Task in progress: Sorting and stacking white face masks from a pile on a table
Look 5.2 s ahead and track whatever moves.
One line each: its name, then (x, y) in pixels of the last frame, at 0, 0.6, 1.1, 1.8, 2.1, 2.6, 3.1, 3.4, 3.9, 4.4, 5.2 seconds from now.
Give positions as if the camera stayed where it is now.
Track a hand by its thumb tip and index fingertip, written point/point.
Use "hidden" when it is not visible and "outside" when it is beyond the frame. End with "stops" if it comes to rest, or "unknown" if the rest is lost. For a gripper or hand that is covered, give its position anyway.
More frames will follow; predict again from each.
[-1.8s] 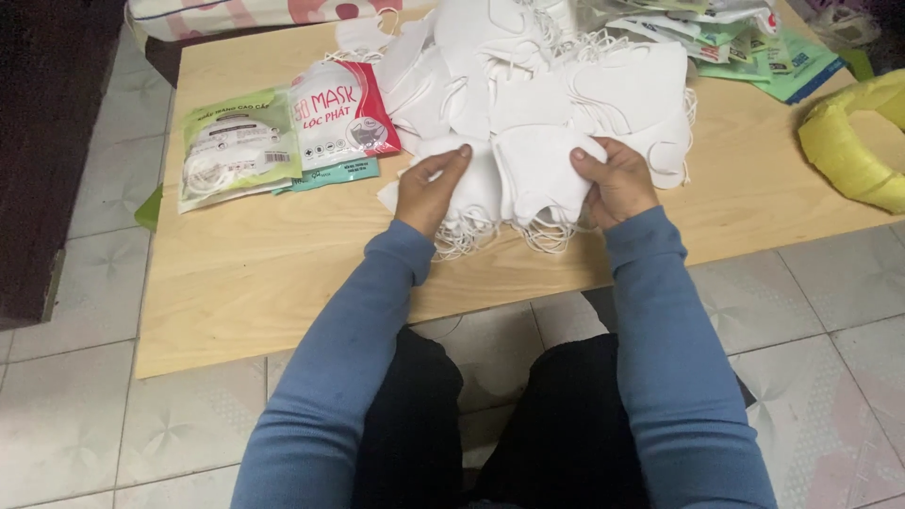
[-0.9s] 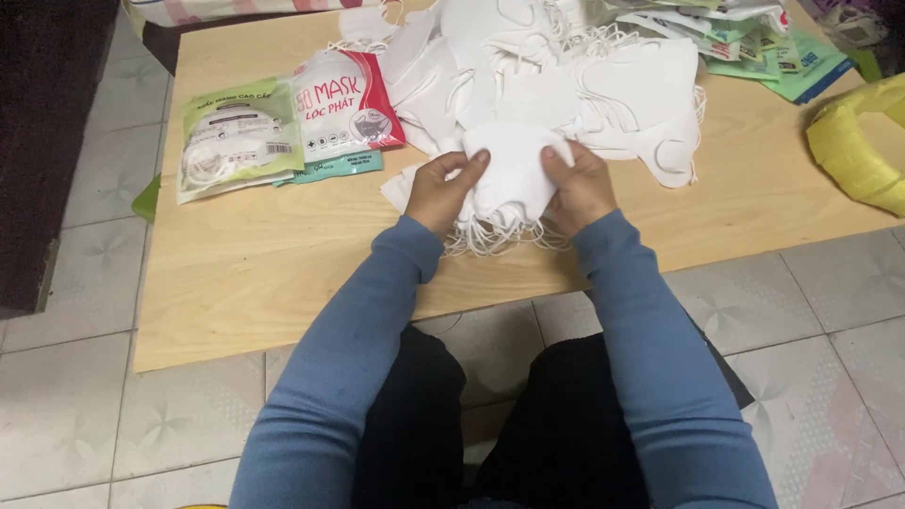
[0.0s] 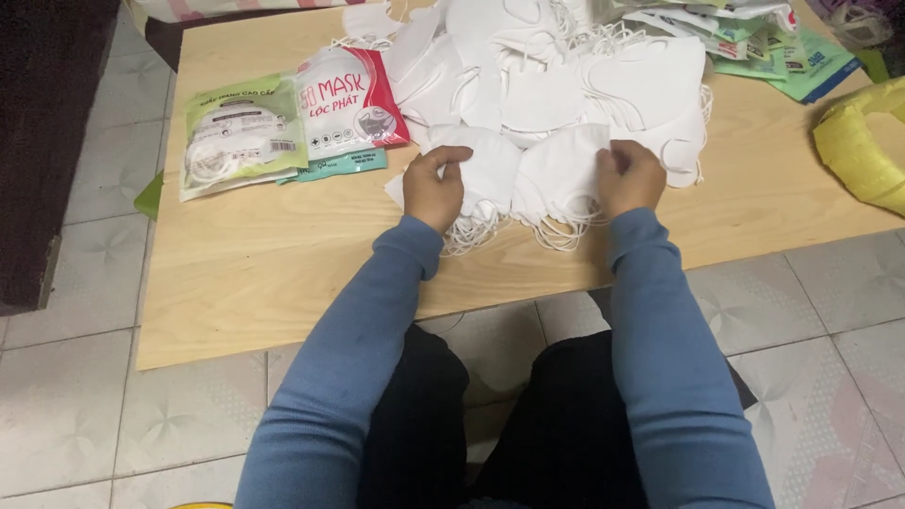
thick stack of white masks: (474, 181) (465, 198) (481, 183) (472, 214) (472, 214) (476, 197) (480, 185) (471, 203) (480, 183) (476, 204) (480, 190)
few white face masks: (561, 173) (531, 155) (555, 130) (512, 156) (487, 146) (481, 157) (480, 165) hidden hidden hidden hidden
few white face masks: hidden hidden hidden hidden (544, 186) (555, 182) (579, 136) (527, 152) (564, 130) (514, 139) (484, 147)
left hand: (450, 165)/(469, 151) (484, 154)/(473, 151) (460, 155)/(466, 162) (467, 154)/(470, 157) (454, 143)/(453, 134) (448, 148)/(447, 138) (447, 165)/(459, 146) (473, 143)/(470, 145) (444, 146)/(444, 148) (463, 143)/(466, 144) (447, 150)/(452, 148)
right hand: (604, 152)/(611, 143) (573, 150)/(583, 130) (608, 130)/(610, 122) (559, 149)/(559, 144) (561, 147)/(561, 144) (575, 186)/(594, 167) (604, 141)/(615, 127) (561, 148)/(568, 131) (602, 134)/(597, 130) (541, 147)/(538, 140) (554, 154)/(560, 146)

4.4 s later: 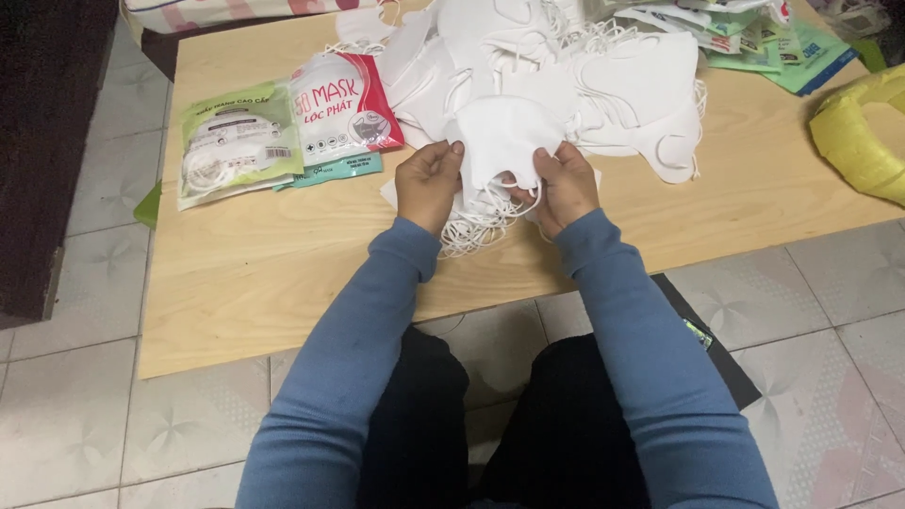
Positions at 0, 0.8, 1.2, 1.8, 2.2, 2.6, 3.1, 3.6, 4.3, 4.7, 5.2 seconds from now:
thick stack of white masks: (471, 205) (474, 190) (476, 183) (476, 181) (475, 204) (472, 190) (474, 205) (475, 193) (490, 192) (576, 173) (599, 167)
few white face masks: (506, 139) (478, 148) (478, 149) (475, 160) hidden hidden hidden hidden hidden hidden hidden
small stack of white masks: (541, 199) (541, 199) (550, 186) (549, 138) (496, 161) (514, 144) (484, 166) (447, 157) (437, 141) (458, 147) (476, 167)
left hand: (455, 144)/(459, 145) (441, 152)/(446, 150) (441, 152)/(444, 148) (446, 158)/(447, 132) (452, 156)/(430, 127) (446, 157)/(426, 131) (460, 156)/(435, 124) (408, 153)/(412, 121) (391, 144)/(398, 122) (413, 147)/(421, 127) (439, 162)/(446, 144)
right hand: (534, 146)/(531, 139) (548, 152)/(554, 144) (575, 187)/(597, 170) (569, 143)/(582, 121) (520, 162)/(540, 136) (596, 126)/(601, 120) (529, 154)/(531, 148) (533, 171)/(519, 171) (462, 199)/(499, 163) (594, 171)/(646, 138) (559, 179)/(560, 170)

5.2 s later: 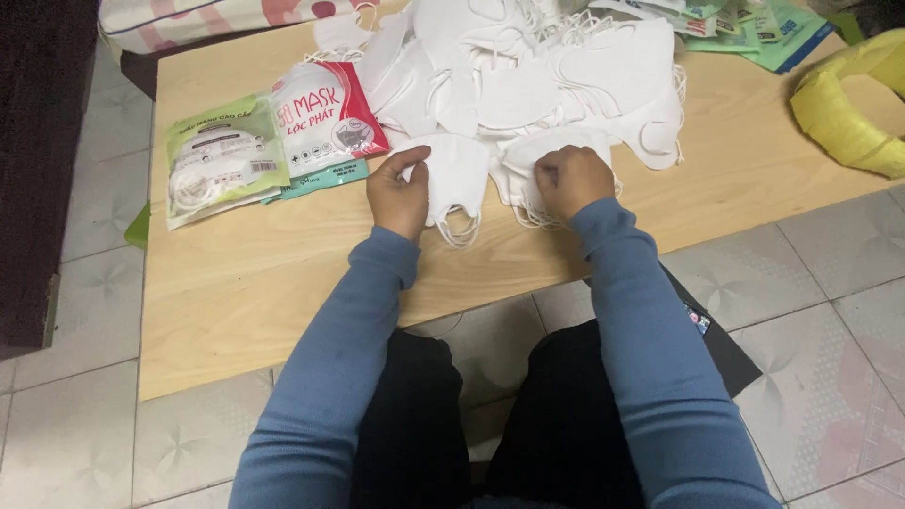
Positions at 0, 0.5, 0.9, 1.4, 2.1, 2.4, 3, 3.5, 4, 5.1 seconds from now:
small stack of white masks: (450, 173) (458, 163) (456, 177) (461, 185) (464, 187) (465, 189) (457, 176) (463, 186) (459, 192) (446, 195)
white face mask: (534, 150) (462, 156) (457, 169) hidden hidden hidden hidden hidden hidden hidden
white face mask: hidden hidden hidden hidden hidden (550, 150) (462, 165) (464, 177) hidden hidden
white face mask: hidden hidden hidden hidden hidden hidden hidden (546, 151) (470, 164) hidden
left hand: (419, 167)/(425, 149) (451, 157)/(443, 155) (416, 162)/(415, 138) (424, 171)/(425, 137) (432, 174)/(435, 151) (433, 175)/(438, 156) (444, 165)/(439, 155) (427, 170)/(431, 146) (452, 150)/(442, 155) (414, 170)/(419, 176)
right hand: (542, 175)/(542, 166) (454, 192)/(453, 185) (528, 184)/(535, 160) (509, 165)/(512, 157) (531, 169)/(535, 156) (554, 173)/(559, 165) (455, 199)/(456, 194) (556, 179)/(562, 164) (482, 186)/(487, 180) (539, 151)/(535, 155)

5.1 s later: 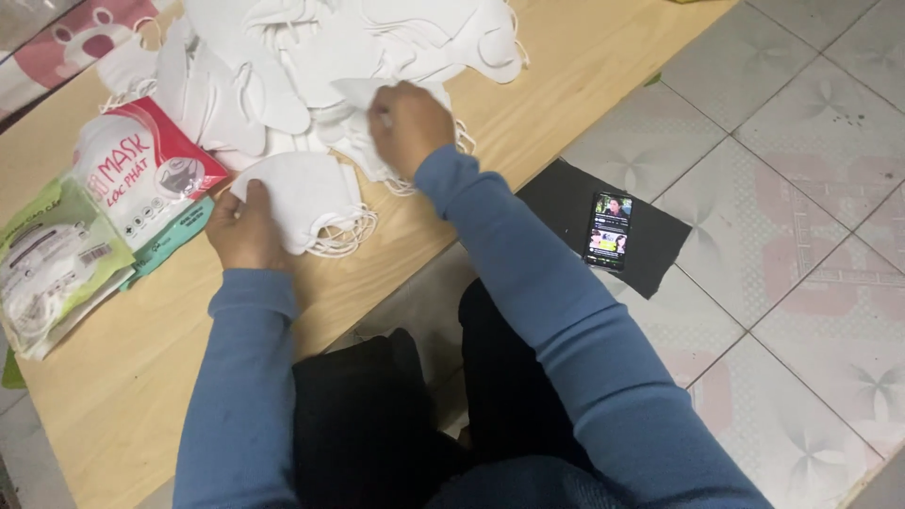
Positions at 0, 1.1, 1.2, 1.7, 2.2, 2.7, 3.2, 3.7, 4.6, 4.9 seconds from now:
small stack of white masks: (304, 195) (269, 181) (279, 185) (301, 192) (307, 194) (306, 202) (309, 192) stops
white face mask: (368, 99) (269, 171) hidden hidden hidden hidden hidden hidden hidden hidden
white face mask: hidden hidden hidden hidden (386, 125) (305, 179) (306, 181) hidden hidden hidden
white face mask: hidden hidden hidden hidden hidden hidden (385, 127) (381, 122) (311, 177) hidden
left hand: (255, 185)/(264, 188) (209, 190)/(203, 180) (216, 180)/(191, 176) (249, 190)/(171, 170) (261, 191)/(252, 165) (279, 169)/(260, 159) (267, 191)/(256, 166) (263, 188)/(256, 169) (256, 182)/(252, 166) (256, 183)/(243, 158)
right hand: (376, 111)/(375, 115) (402, 165)/(385, 147) (391, 155)/(382, 136) (407, 126)/(405, 112) (413, 131)/(410, 124) (326, 183)/(316, 174) (406, 152)/(404, 129) (408, 128)/(401, 121) (411, 145)/(409, 120) (412, 143)/(407, 127)

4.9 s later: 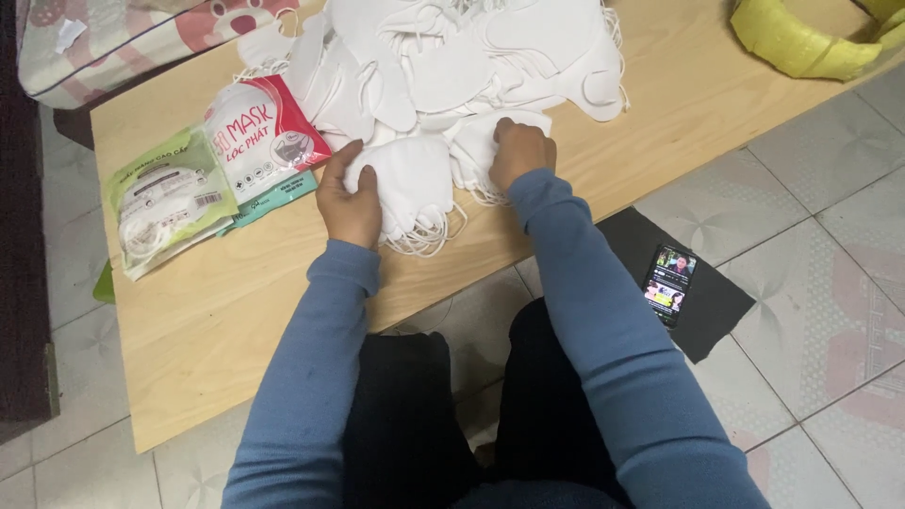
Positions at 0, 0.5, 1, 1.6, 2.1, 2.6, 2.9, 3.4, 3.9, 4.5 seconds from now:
white face mask: (484, 139) (416, 165) (408, 170) hidden hidden hidden hidden hidden hidden hidden
white face mask: hidden hidden (479, 139) (476, 131) (403, 172) (405, 176) hidden hidden hidden hidden
white face mask: hidden hidden hidden hidden hidden hidden (475, 137) (402, 163) (398, 166) hidden
white face mask: hidden hidden hidden hidden hidden hidden hidden hidden (484, 139) (475, 114)
left hand: (364, 166)/(359, 141) (377, 143)/(376, 147) (368, 168)/(339, 131) (370, 168)/(369, 154) (373, 160)/(373, 157) (366, 165)/(368, 159) (359, 164)/(358, 158) (359, 128)/(383, 137) (361, 158)/(362, 149) (356, 166)/(352, 141)
right hand: (503, 158)/(501, 143) (443, 169)/(432, 150) (493, 160)/(495, 139) (505, 137)/(501, 119) (435, 171)/(426, 155) (502, 162)/(499, 144) (504, 151)/(500, 128) (422, 175)/(415, 157) (505, 140)/(539, 104) (515, 88)/(521, 88)

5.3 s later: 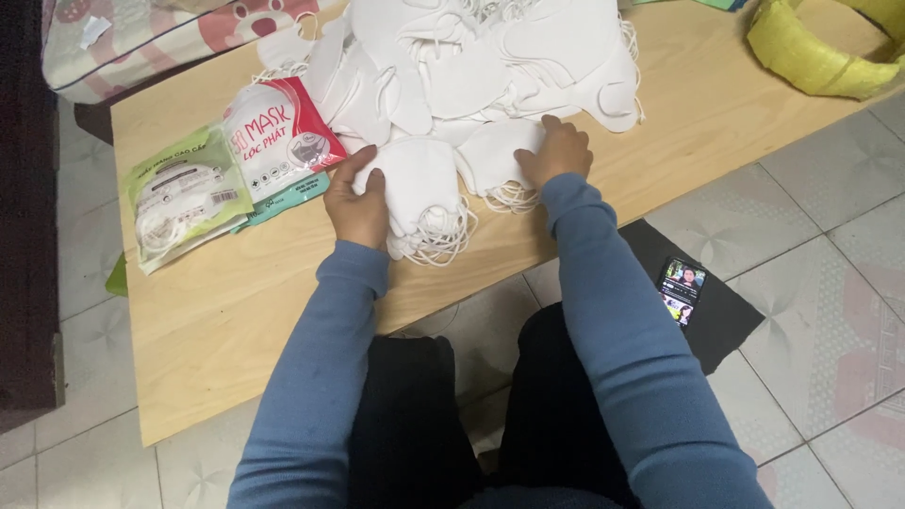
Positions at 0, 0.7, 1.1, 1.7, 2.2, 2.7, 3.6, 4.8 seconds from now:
small stack of white masks: (420, 187) (421, 189) (421, 190) (419, 190) (419, 193) (414, 190) (410, 212) (414, 215)
white face mask: hidden (498, 153) (491, 126) (416, 179) hidden hidden hidden hidden
few white face masks: hidden hidden hidden hidden (502, 149) (497, 142) (405, 157) (401, 164)
left hand: (376, 172)/(371, 147) (374, 174)/(378, 154) (374, 166)/(379, 155) (377, 161)/(378, 160) (379, 165)/(380, 162) (370, 173)/(366, 146) (377, 168)/(380, 184) (384, 163)/(380, 152)
right hand: (524, 151)/(548, 121) (536, 149)/(544, 131) (536, 99)/(542, 98) (506, 129)/(518, 114) (520, 150)/(558, 105) (514, 136)/(537, 100) (420, 147)/(431, 129) (425, 159)/(421, 158)

